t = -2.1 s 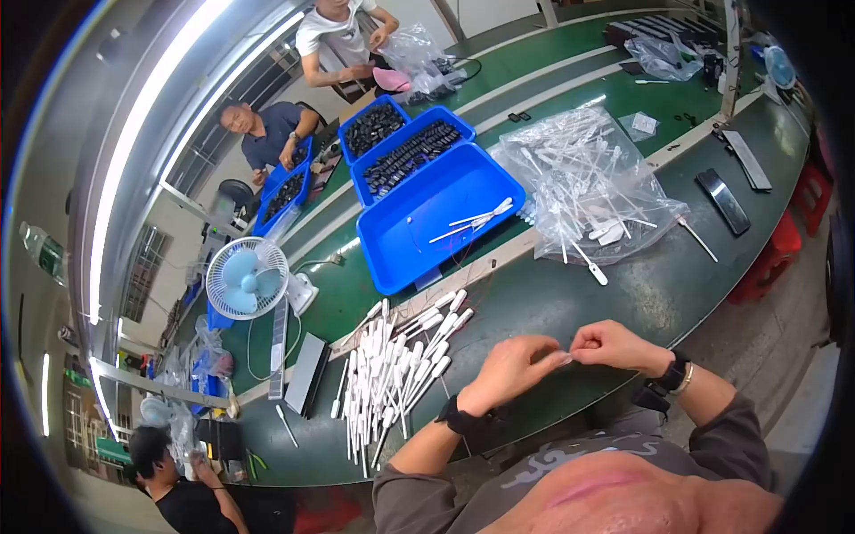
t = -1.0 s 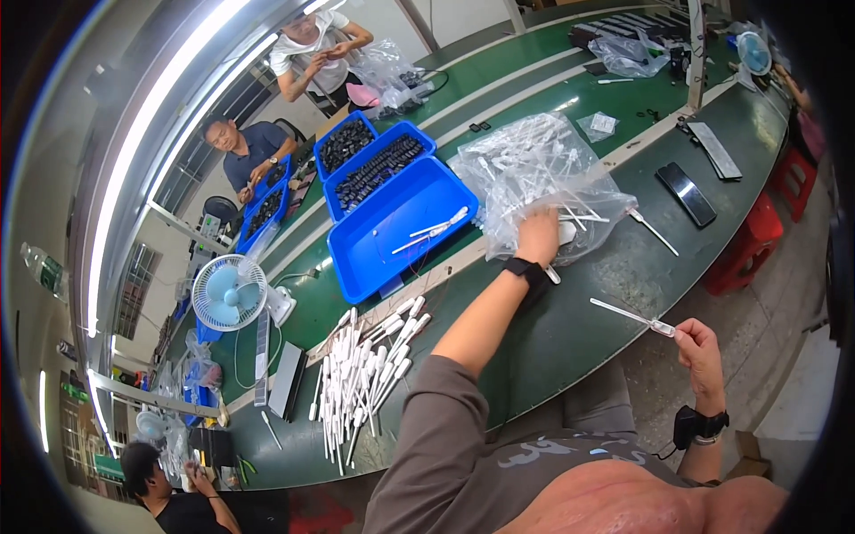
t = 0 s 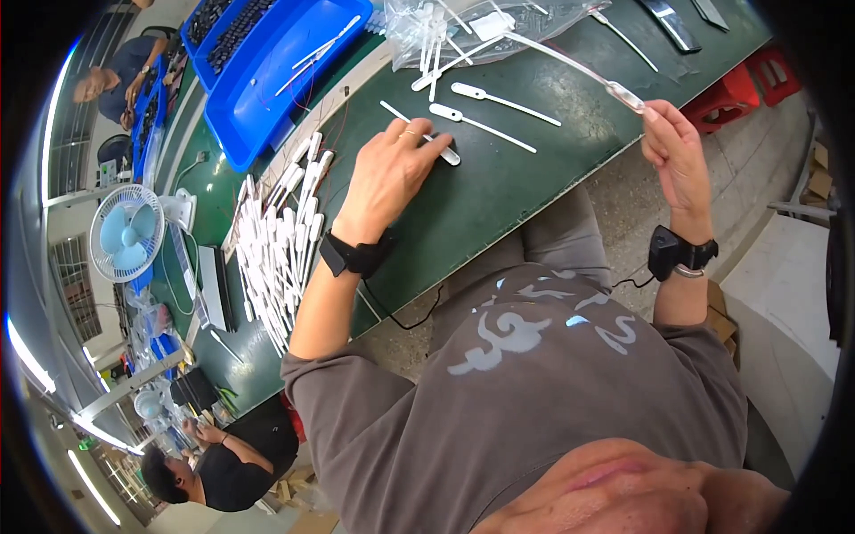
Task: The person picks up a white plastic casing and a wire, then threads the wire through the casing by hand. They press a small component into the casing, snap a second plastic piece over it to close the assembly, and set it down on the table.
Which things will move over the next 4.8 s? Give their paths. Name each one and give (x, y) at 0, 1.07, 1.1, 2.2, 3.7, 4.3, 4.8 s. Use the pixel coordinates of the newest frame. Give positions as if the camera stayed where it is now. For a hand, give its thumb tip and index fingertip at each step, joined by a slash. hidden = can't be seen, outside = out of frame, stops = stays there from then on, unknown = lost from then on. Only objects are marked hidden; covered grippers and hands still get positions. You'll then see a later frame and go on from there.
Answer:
white plastic casing with red and black wire: (594, 76) (498, 135) (497, 137) (482, 159) (477, 172) (489, 182) (485, 165)
white plastic casing cover: (426, 136) (475, 157) (474, 158) (482, 160) (477, 173) (489, 180) (487, 166)
left hand: (424, 154)/(436, 136) (482, 162)/(500, 140) (483, 162)/(500, 139) (483, 171)/(486, 145) (476, 185)/(487, 153) (490, 195)/(483, 177) (486, 185)/(476, 165)
right hand: (647, 110)/(637, 107) (533, 136)/(530, 141) (530, 138)/(527, 143) (517, 157)/(509, 157) (517, 186)/(508, 163) (516, 188)/(503, 169) (554, 136)/(557, 110)

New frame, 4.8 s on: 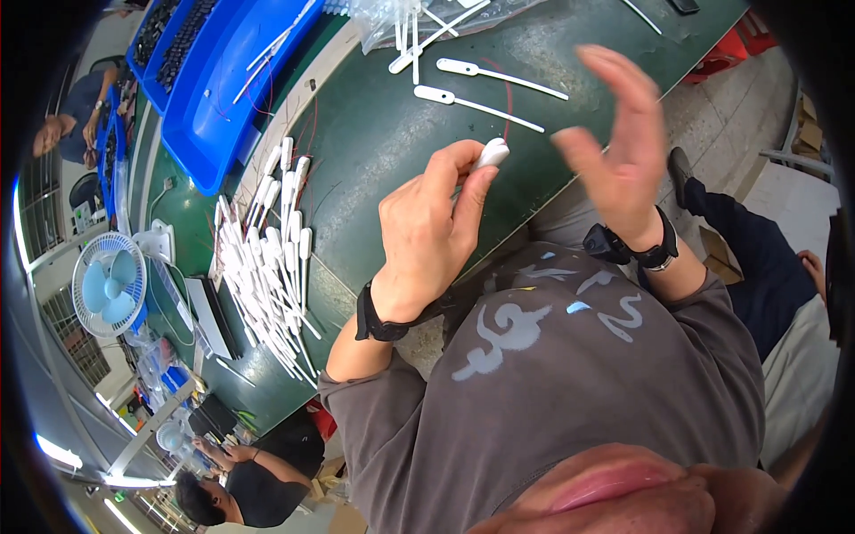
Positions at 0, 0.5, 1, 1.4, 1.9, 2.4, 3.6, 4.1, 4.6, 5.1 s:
white plastic casing with red and black wire: (489, 156) (502, 166) (496, 176) (497, 176) (498, 176) (502, 177) (505, 175) (522, 172) (539, 219) (540, 163)
white plastic casing cover: (492, 158) (502, 167) (496, 179) (497, 178) (498, 179) (502, 180) (505, 177) (522, 173) (539, 220) (543, 163)
left hand: (492, 179)/(479, 157) (495, 183)/(485, 166) (475, 160)/(474, 157) stops
right hand: (572, 121)/(577, 91) (506, 171)/(482, 149) (503, 189)/(483, 166) (503, 189)/(485, 164) (504, 190)/(486, 165) (508, 187)/(489, 167) (513, 182)/(493, 169) (520, 182)/(501, 174) (539, 226)/(525, 219) (563, 122)/(521, 140)

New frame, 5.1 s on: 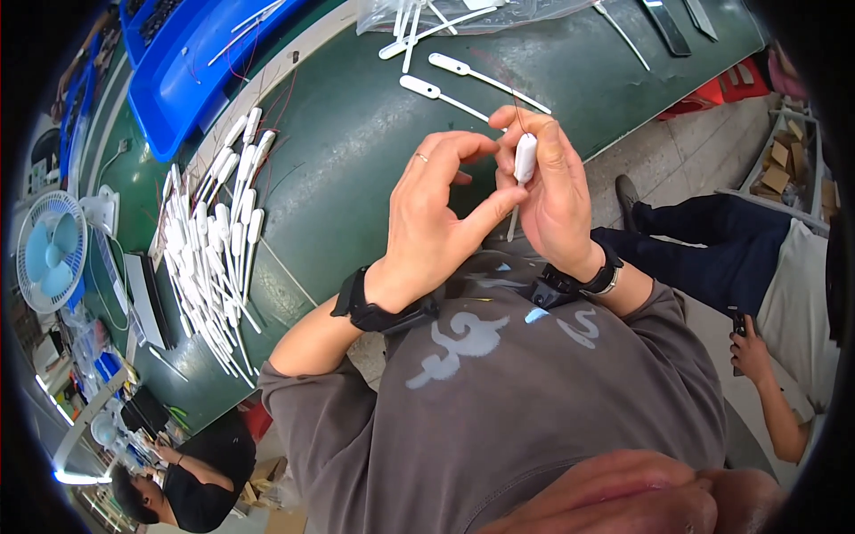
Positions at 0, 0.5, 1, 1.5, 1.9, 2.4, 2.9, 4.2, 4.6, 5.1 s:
white plastic casing with red and black wire: (524, 167) (484, 161) (513, 213) (490, 180) (479, 170) (478, 167) (456, 188) (467, 141) (468, 128) (475, 133)
white plastic casing cover: (526, 167) (486, 162) (513, 215) (491, 181) (479, 171) (478, 168) (456, 188) (467, 140) (468, 126) (475, 132)
left hand: (515, 199)/(490, 130) (493, 182)/(483, 146) (499, 217)/(506, 195) (481, 194)/(482, 171) (479, 185)/(478, 160) (473, 181)/(474, 165) (476, 173)/(478, 167) (376, 95)/(388, 91) (389, 99)/(400, 87) (397, 119)/(416, 97)
right hand: (554, 131)/(507, 142) (516, 151)/(481, 137) (524, 231)/(518, 194) (509, 185)/(502, 160) (502, 184)/(492, 155) (490, 179)/(489, 159) (523, 136)/(513, 96) (501, 164)/(484, 153) (496, 159)/(487, 143) (503, 152)/(497, 134)

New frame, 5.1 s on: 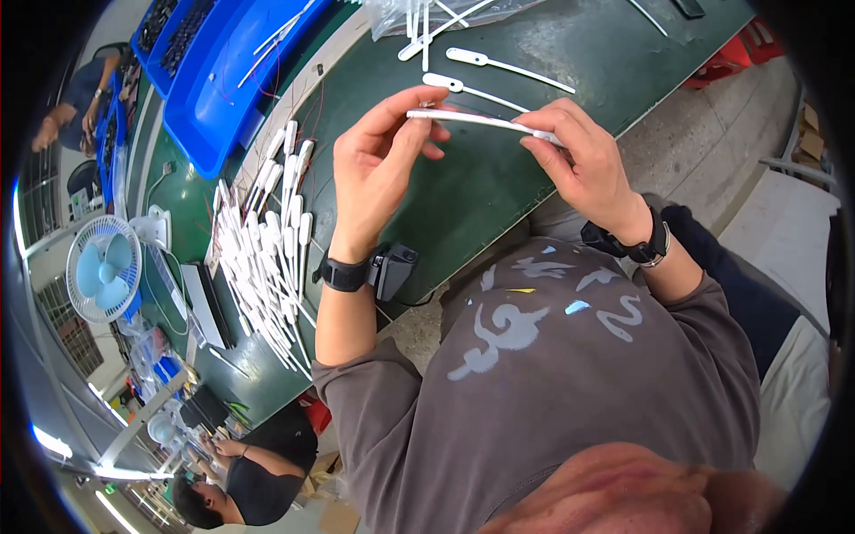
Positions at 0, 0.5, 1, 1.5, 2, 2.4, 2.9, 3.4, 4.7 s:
white plastic casing with red and black wire: (501, 124) (503, 130) (491, 125) (492, 138) (484, 136) (486, 137) (488, 138) (498, 128) (486, 125)
white plastic casing cover: (501, 123) (503, 129) (491, 121) (492, 134) (484, 133) (486, 136) (488, 137) (498, 126) (486, 124)
left hand: (423, 120)/(439, 97) (432, 130)/(440, 106) (428, 113)/(429, 99) (435, 123)/(438, 106) (429, 118)/(437, 98) (431, 120)/(439, 88) (437, 124)/(444, 91) (438, 125)/(443, 89) (446, 121)/(451, 117)
right hand: (532, 139)/(524, 122) (533, 145)/(522, 133) (525, 139)/(509, 150) (522, 140)/(504, 157) (515, 143)/(500, 164) (516, 142)/(506, 166) (517, 144)/(506, 166) (525, 137)/(519, 127) (501, 135)/(495, 124)

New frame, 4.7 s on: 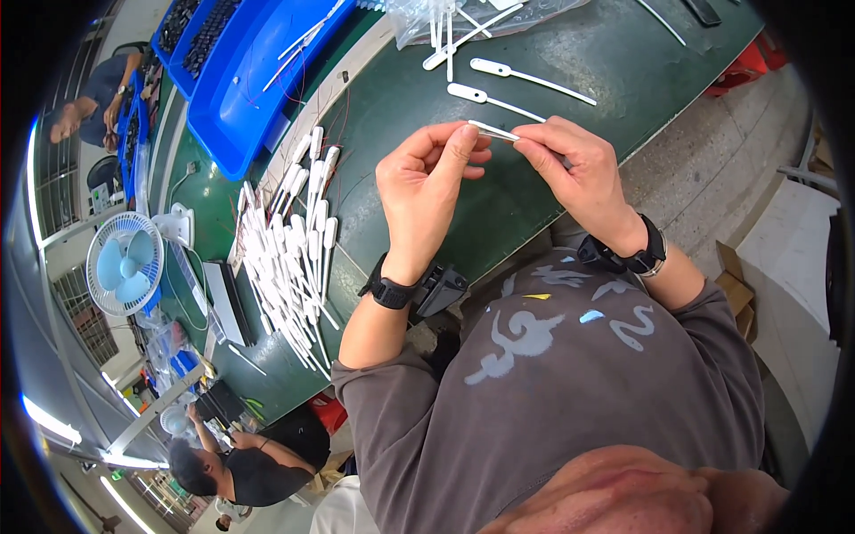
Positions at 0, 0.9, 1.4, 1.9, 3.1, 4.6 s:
white plastic casing with red and black wire: (508, 135) (503, 139) (500, 141) (497, 150) (497, 150) (505, 149)
white plastic casing cover: (508, 133) (503, 138) (500, 139) (497, 149) (497, 149) (505, 148)
left hand: (469, 131)/(473, 127) (481, 136)/(475, 128) (484, 140)/(472, 132) (475, 146)/(466, 136) (477, 142)/(473, 125) (484, 137)/(493, 129)
right hand: (523, 145)/(517, 133) (520, 150)/(515, 137) (518, 153)/(513, 139) (514, 161)/(508, 149) (515, 160)/(513, 149) (514, 156)/(509, 168)

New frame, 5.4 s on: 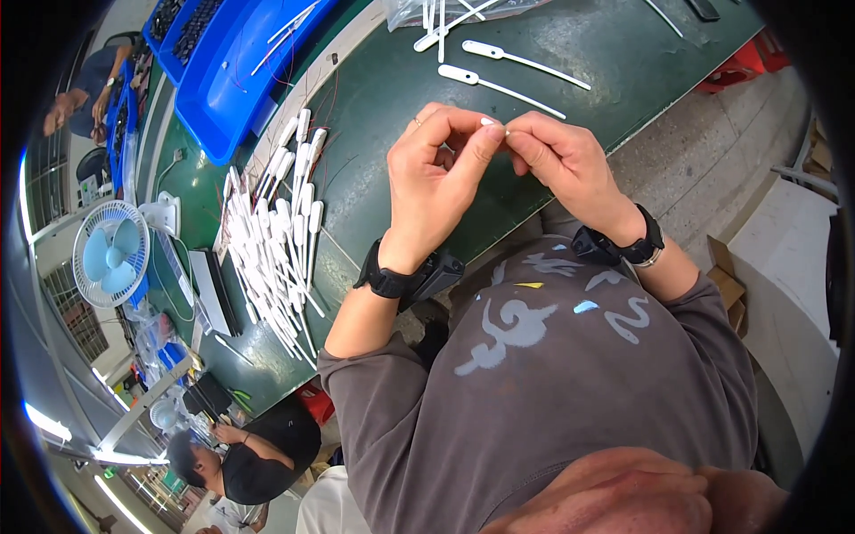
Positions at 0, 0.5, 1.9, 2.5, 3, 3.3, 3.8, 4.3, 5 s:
white plastic casing with red and black wire: (502, 129) (504, 138) (472, 118) (491, 178) (502, 193) (504, 166) (489, 156) (396, 167) (241, 163)
white plastic casing cover: (502, 128) (504, 137) (472, 117) (490, 176) (502, 190) (504, 164) (489, 154) (395, 164) (241, 163)
left hand: (493, 132)/(486, 126) (493, 135)/(487, 137) (465, 113)/(473, 101) (475, 200)/(472, 176) (495, 201)/(492, 178) (491, 187)/(484, 159) (487, 174)/(479, 157) (384, 183)/(376, 170) (249, 128)/(245, 117)
right hand: (511, 140)/(503, 149) (525, 141)/(512, 146) (514, 143)/(506, 146) (512, 187)/(501, 166) (523, 193)/(508, 172) (522, 169)/(505, 148) (519, 148)/(492, 131) (471, 153)/(450, 143) (529, 92)/(520, 81)

